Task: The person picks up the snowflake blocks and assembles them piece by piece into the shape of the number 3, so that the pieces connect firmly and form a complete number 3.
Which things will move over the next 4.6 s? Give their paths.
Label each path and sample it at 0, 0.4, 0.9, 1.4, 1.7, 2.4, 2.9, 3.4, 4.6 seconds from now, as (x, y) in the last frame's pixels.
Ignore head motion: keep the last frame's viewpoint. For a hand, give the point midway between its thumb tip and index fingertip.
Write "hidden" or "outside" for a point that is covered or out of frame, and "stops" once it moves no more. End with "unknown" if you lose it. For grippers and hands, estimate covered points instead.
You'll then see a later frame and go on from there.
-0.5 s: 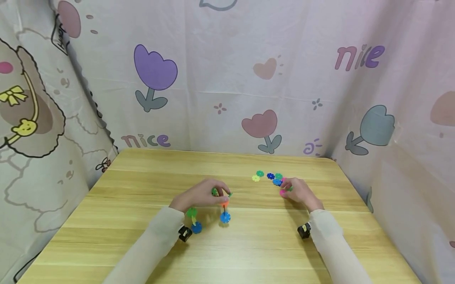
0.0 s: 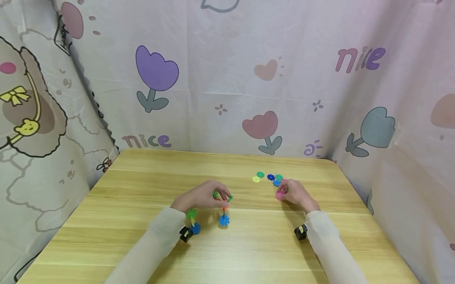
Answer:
pink snowflake block: (280, 195) (268, 191) (252, 189) (240, 195) (238, 196) (237, 197) (233, 195) stops
right hand: (275, 198) (263, 192) (246, 189) (234, 195) (233, 196) (233, 196) (267, 181) (271, 184) (267, 182)

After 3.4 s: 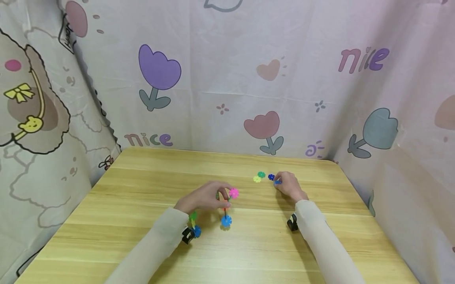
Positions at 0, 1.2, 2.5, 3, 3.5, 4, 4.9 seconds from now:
light blue snowflake block: (278, 182) (273, 184) (249, 188) (245, 189) (243, 188) (242, 186) (239, 186)
left hand: (229, 200) (230, 199) (231, 196) stops
right hand: (272, 184) (268, 182) (247, 191) (243, 193) (239, 192) (239, 188) (257, 177)

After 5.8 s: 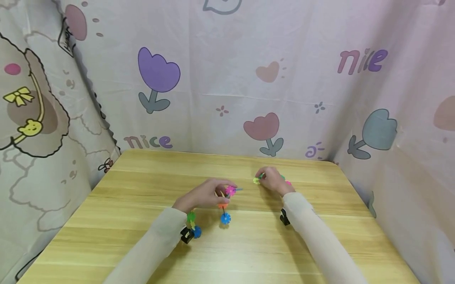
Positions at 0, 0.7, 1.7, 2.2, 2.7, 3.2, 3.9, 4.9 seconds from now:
pale yellow snowflake block: (257, 181) (256, 186) (256, 190) (252, 189) (248, 188) (247, 189) (245, 192) (244, 193)
right hand: (255, 181) (253, 185) (250, 189) (246, 188) (243, 187) (242, 188) (240, 191) (239, 192)

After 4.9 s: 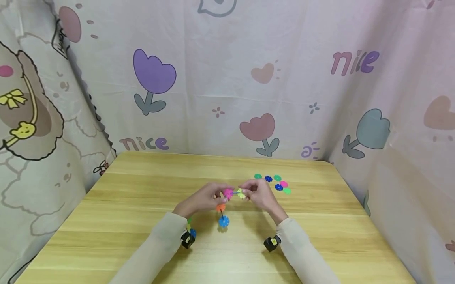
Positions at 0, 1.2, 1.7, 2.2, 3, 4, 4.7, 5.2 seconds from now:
pale yellow snowflake block: (241, 193) (234, 182) stops
teal green snowflake block: (258, 176) (258, 176) (257, 176) (256, 185) (256, 191) (256, 191) (252, 182) (247, 181)
left hand: (227, 198) (229, 184) stops
right hand: (236, 192) (249, 170) (251, 177) (251, 183) (251, 190) (252, 193) (247, 182) (244, 182)

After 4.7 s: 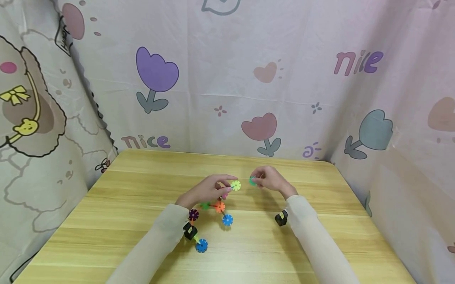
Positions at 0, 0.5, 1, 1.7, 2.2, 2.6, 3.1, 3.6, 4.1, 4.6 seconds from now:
pale yellow snowflake block: (236, 185) (236, 184) (236, 182) (236, 182) (236, 183) (237, 183) (237, 180) (237, 181) (232, 180) (232, 177)
teal green snowflake block: (253, 181) (249, 180) (247, 180) (244, 182) (245, 183) (245, 183) (245, 181) (244, 180) (240, 179) (240, 178)
right hand: (248, 182) (246, 181) (244, 183) (242, 186) (241, 187) (241, 188) (241, 185) (239, 183) (255, 173) (263, 179)

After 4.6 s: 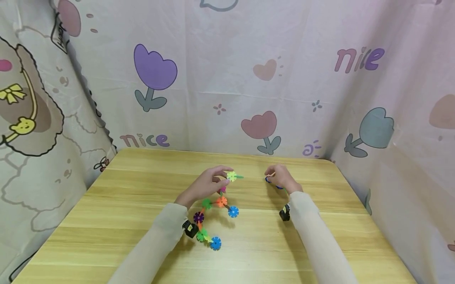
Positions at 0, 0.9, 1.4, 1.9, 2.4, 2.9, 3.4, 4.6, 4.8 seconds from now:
pink snowflake block: (222, 189) (216, 183) (214, 184) (216, 187) (216, 187) (219, 188) (220, 190) stops
pale yellow snowflake block: (231, 176) (222, 167) (217, 167) (220, 171) (222, 172) (227, 174) (228, 177) stops
teal green snowflake block: (240, 177) (229, 165) (225, 164) (227, 168) (230, 171) (236, 174) (237, 177) stops
dark blue snowflake block: (269, 179) (263, 182) (257, 179) (249, 177) (247, 175) (245, 173) (245, 176) stops
left hand: (228, 177) (218, 168) (213, 170) (215, 173) (217, 174) (222, 176) (223, 179) stops
right hand: (263, 178) (259, 182) (252, 178) (244, 176) (243, 174) (241, 172) (241, 175) stops

